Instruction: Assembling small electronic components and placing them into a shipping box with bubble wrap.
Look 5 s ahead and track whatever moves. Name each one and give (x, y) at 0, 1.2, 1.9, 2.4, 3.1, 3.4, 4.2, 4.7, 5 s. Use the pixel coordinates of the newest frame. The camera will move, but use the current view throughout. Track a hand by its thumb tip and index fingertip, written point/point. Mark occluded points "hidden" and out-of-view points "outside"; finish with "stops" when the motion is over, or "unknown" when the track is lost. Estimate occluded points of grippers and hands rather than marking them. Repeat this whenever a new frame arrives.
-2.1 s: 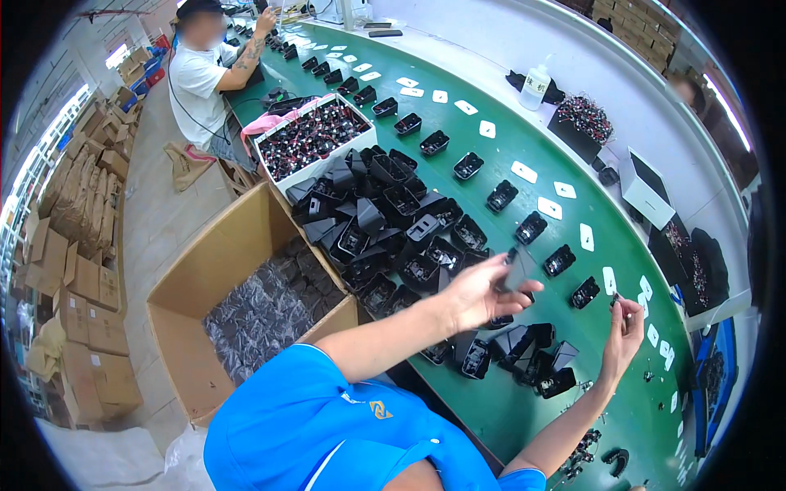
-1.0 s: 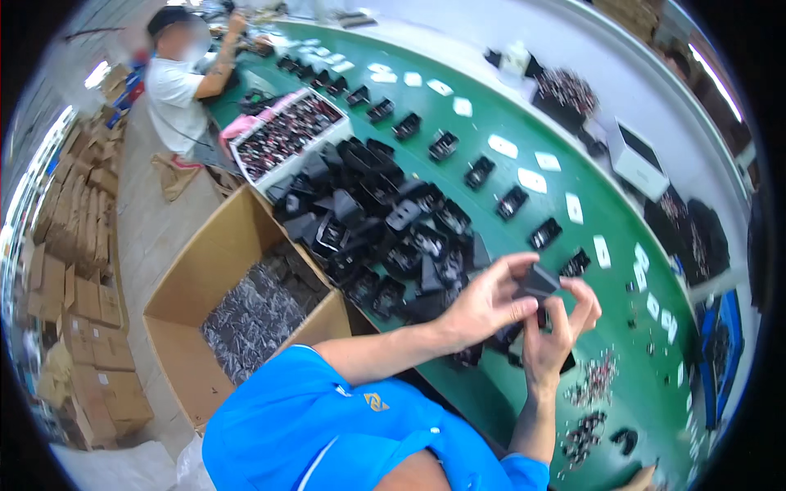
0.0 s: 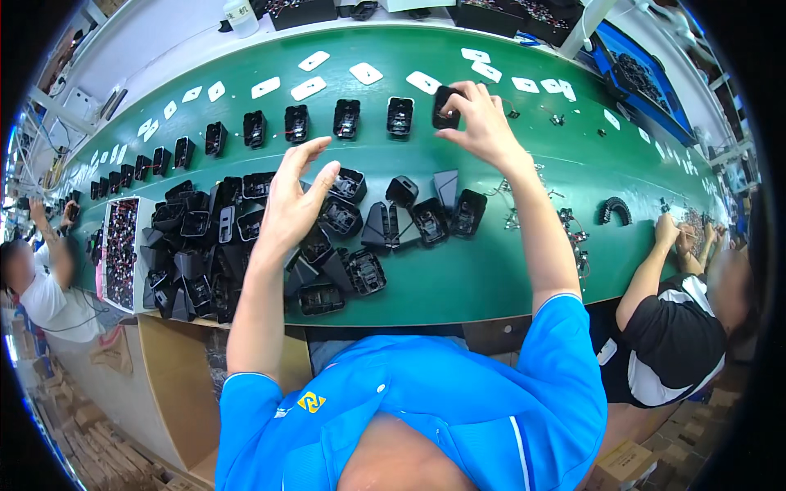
black plastic housing: (447, 108) (419, 121) stops
black plastic housing: (346, 184) (348, 177) (347, 174) (367, 182) (497, 117) (489, 123) (467, 123) stops
black plastic housing: (339, 217) (339, 217) (339, 217) (339, 217) (339, 217) (355, 217) (316, 171) (298, 189) (286, 199)
small wired component: hidden (491, 90) (361, 195) (406, 213) hidden hidden hidden hidden hidden
small wired component: hidden (470, 86) (470, 86) (470, 86) (470, 86) (470, 86) (471, 66) (340, 240) (338, 252)
left hand: (333, 164)/(325, 139) (335, 171)/(364, 161) (344, 186)/(342, 146) (365, 212)/(344, 166) (346, 217)/(352, 195) (347, 212)/(354, 201) (313, 179)/(337, 158) (314, 180)/(329, 157) (300, 193)/(315, 166)
right hand: (439, 131)/(445, 115) (487, 104)/(486, 98) (375, 200)/(369, 191) (377, 203)/(368, 185) (492, 137)/(497, 124) (486, 147)/(489, 130) (450, 77)/(455, 71) (354, 245)/(345, 239) (354, 252)/(347, 241)

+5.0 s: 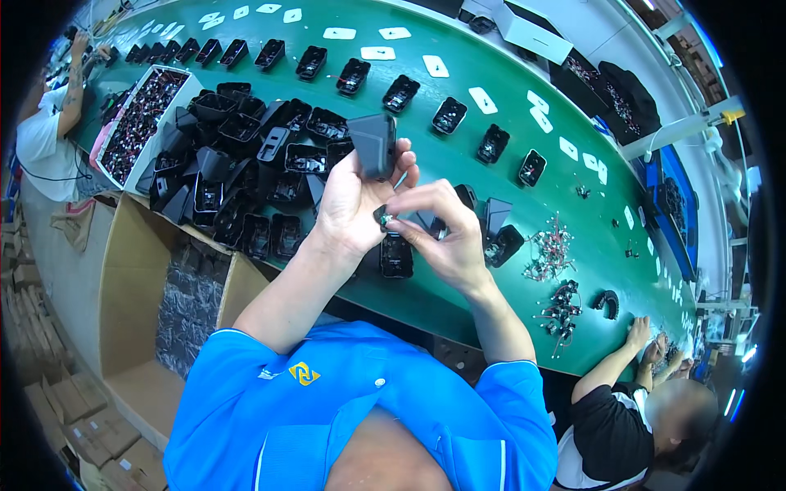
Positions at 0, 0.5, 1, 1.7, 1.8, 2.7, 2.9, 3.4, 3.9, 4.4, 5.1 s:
black plastic housing: (373, 145) (427, 161) (449, 171) (518, 153) (556, 166) (553, 181) stops
black plastic housing: hidden hidden hidden hidden hidden (433, 172) (433, 180) (393, 203) (439, 196) (475, 210) (630, 210)
small wired component: (383, 218) (420, 178) hidden hidden hidden hidden hidden hidden hidden hidden hidden
small wired component: hidden hidden hidden (592, 190) (590, 189) (580, 187) (572, 188) (540, 194) (439, 215) hidden hidden
left hand: (369, 148)/(395, 131) (406, 153)/(420, 119) (440, 190)/(427, 129) (461, 200)/(455, 171) (438, 221)/(436, 183) (439, 171)/(447, 131) (425, 169)/(437, 143) (440, 182)/(456, 156) (413, 185)/(434, 150) (455, 235)/(457, 174) (479, 212)/(485, 179)
right hand: (396, 226)/(398, 212) (425, 195)/(428, 185) (439, 188)/(445, 186) (494, 177)/(514, 164) (538, 183)/(553, 175) (578, 192)/(583, 187) (569, 179)/(571, 178) (553, 178)/(554, 172) (439, 224)/(438, 217) (463, 223)/(465, 215) (561, 204)/(575, 194)

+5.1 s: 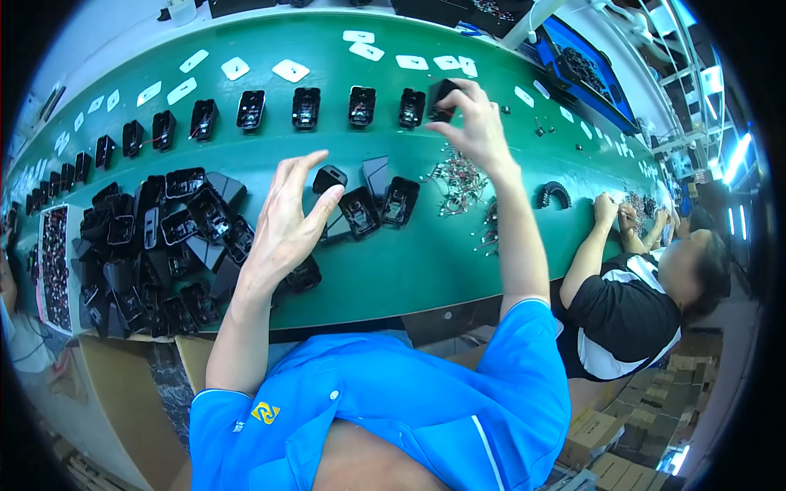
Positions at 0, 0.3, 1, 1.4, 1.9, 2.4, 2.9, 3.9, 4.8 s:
black plastic housing: (442, 101) (460, 111) (427, 109) stops
black plastic housing: (329, 182) (331, 181) (272, 147) (289, 170) (278, 193) (277, 212) (292, 217) stops
small wired component: (447, 91) (447, 91) (410, 96) (372, 102) (291, 211) (322, 211) (317, 215) (307, 227) hidden
left hand: (330, 189)/(322, 154) (338, 190)/(332, 162) (271, 144)/(273, 122) (271, 170)/(294, 139) (237, 187)/(258, 148) (257, 202)/(291, 168) (276, 204)/(310, 181) (271, 203)/(289, 167) (309, 240)/(289, 189)
right hand: (431, 127)/(441, 110) (451, 131)/(459, 119) (441, 71)/(448, 71) (374, 121)/(375, 106) (294, 218)/(290, 216) (313, 222)/(323, 221) (312, 229)/(321, 229) (309, 236)/(309, 237) (308, 245)/(315, 234)

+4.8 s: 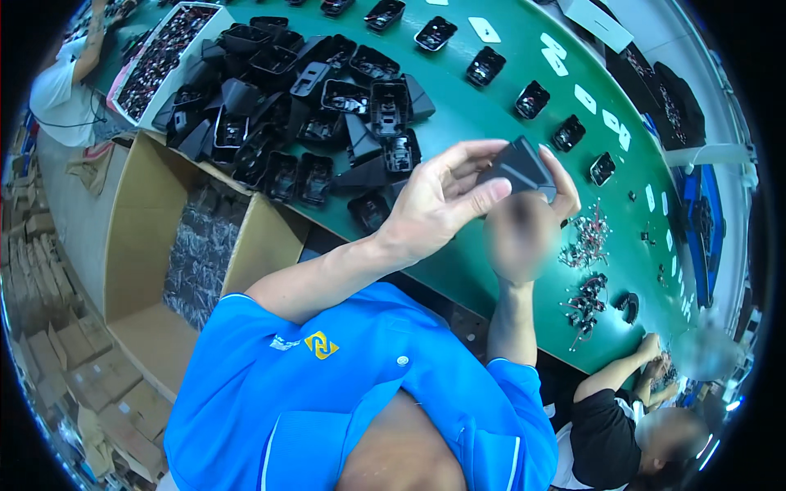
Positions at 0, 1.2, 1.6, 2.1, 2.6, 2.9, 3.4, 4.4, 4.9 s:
black plastic housing: (521, 171) (618, 188) (607, 176) stops
black plastic housing: hidden (362, 139) (358, 138) (438, 126) (492, 137) (503, 143) (516, 149) (634, 184) (627, 209)
small wired component: hidden hidden hidden hidden (507, 161) (498, 159) (517, 193) hidden hidden
left hand: (495, 200)/(496, 145) (371, 142)/(377, 116) (367, 135)/(377, 114) (429, 103)/(441, 90) (475, 108)/(500, 95) (482, 126)/(500, 103) (508, 167)/(501, 118) (397, 182)/(399, 132) (360, 215)/(369, 186)
right hand: (474, 202)/(491, 197) (597, 203)/(606, 194) (613, 206)/(623, 203) (614, 163)/(615, 168) (513, 168)/(519, 162) (495, 168)/(503, 163) (499, 179)/(509, 169) (607, 194)/(623, 190) (610, 220)/(618, 213)

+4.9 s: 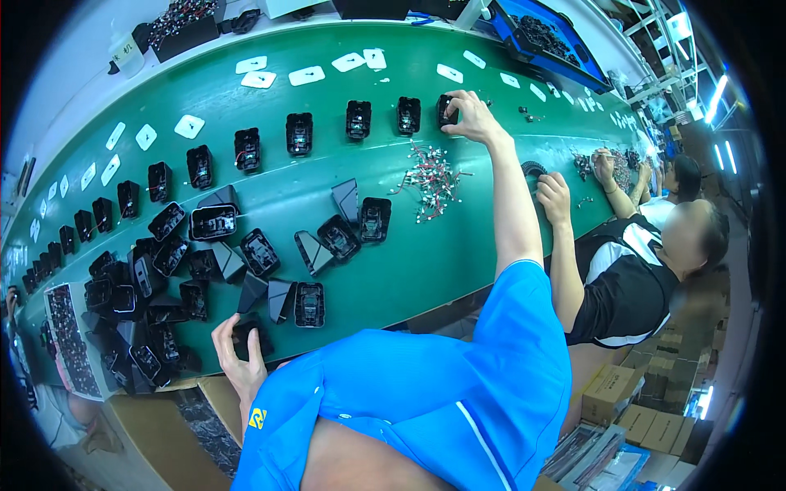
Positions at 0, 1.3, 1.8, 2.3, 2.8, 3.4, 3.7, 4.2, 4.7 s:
black plastic housing: (252, 338) (260, 235) (238, 241) (264, 230) (302, 239) (359, 162) (483, 113) (473, 114) (473, 114)
black plastic housing: (167, 220) (167, 220) (167, 220) (167, 220) (167, 220) (167, 220) (167, 220) (171, 217) (138, 196)
small wired component: hidden (346, 209) (270, 291) (282, 243) (348, 257) hidden hidden hidden hidden
left hand: (252, 336)/(237, 316) (251, 229)/(257, 195) (227, 240)/(232, 202) (250, 237)/(246, 197) (307, 269)/(282, 215) (282, 229)/(250, 177) (160, 214)/(149, 197) (163, 222)/(157, 207) (135, 208)/(127, 181)
right hand: (447, 131)/(449, 118) (347, 222)/(347, 213) (282, 298)/(271, 293) (289, 254)/(281, 250) (314, 249)/(305, 241) (355, 195)/(366, 180) (481, 130)/(483, 117) (487, 118)/(489, 107) (491, 92)/(492, 91)

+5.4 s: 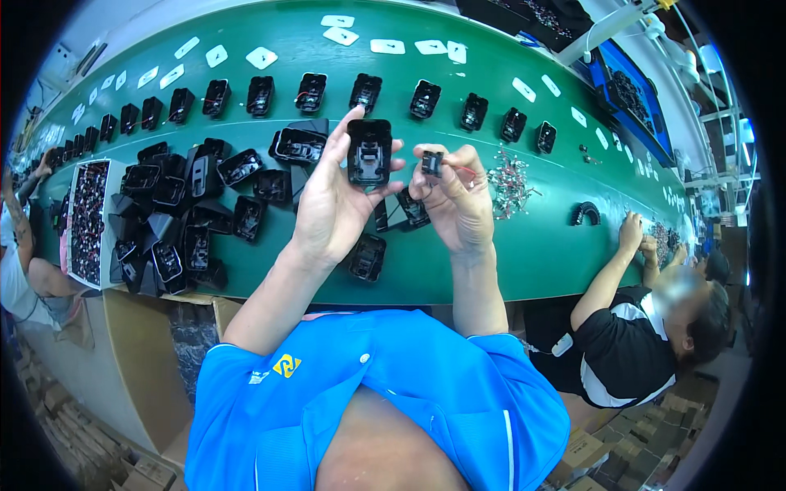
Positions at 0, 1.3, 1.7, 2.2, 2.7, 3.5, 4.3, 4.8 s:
black plastic housing: (368, 152) (434, 171) (445, 161) (571, 150) stops
black plastic housing: (298, 146) (298, 146) (298, 146) (298, 150) (288, 156) (378, 133) (378, 154) (406, 158)
small wired component: hidden hidden hidden hidden (581, 156) (521, 130) (388, 201) (407, 181)
left hand: (357, 142)/(372, 113) (421, 204)/(414, 148) (428, 184)/(421, 149) (301, 156)/(302, 135) (279, 149)/(280, 128) (364, 134)/(398, 122) (360, 152)/(365, 116) (393, 169)/(390, 130)
right hand: (434, 180)/(447, 164) (414, 186)/(422, 173) (429, 187)/(439, 170) (562, 163)/(570, 153) (578, 143)/(584, 145) (515, 143)/(532, 129) (386, 220)/(387, 211) (411, 186)/(413, 180)

